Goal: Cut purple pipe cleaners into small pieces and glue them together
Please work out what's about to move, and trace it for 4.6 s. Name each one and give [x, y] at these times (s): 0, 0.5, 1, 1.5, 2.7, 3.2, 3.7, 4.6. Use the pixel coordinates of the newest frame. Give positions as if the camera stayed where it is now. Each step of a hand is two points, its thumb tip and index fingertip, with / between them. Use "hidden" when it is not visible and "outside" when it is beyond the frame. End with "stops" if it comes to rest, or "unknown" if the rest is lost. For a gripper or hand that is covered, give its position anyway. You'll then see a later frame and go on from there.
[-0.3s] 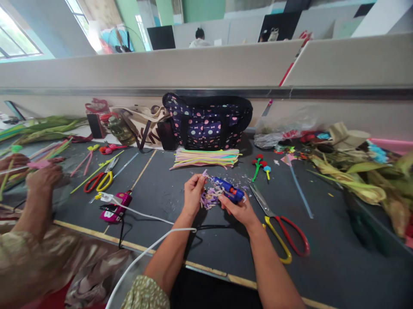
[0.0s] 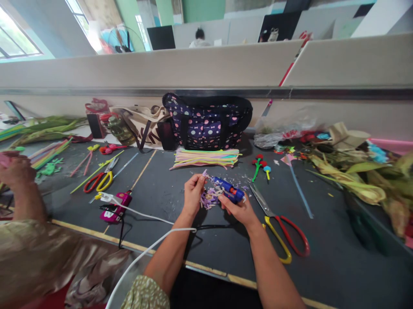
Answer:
blue hot glue gun: [228, 189] [228, 189] [231, 188] [235, 180] [217, 184] [216, 184] [230, 180] [236, 179]
purple pipe cleaner stem: [203, 175] [203, 175] [203, 175] [201, 173] [188, 174] [190, 174] [207, 179] [215, 181]
left hand: [204, 177]/[207, 180] [204, 177]/[207, 181] [204, 177]/[208, 179] [202, 176]/[202, 175] [189, 173]/[191, 174] [191, 173]/[193, 175] [209, 179]/[210, 182] [215, 183]/[217, 184]
right hand: [220, 197]/[224, 207] [219, 197]/[224, 207] [221, 196]/[226, 205] [227, 188]/[229, 186] [218, 194]/[219, 187] [217, 193]/[219, 187] [219, 188]/[223, 188] [224, 187]/[226, 186]

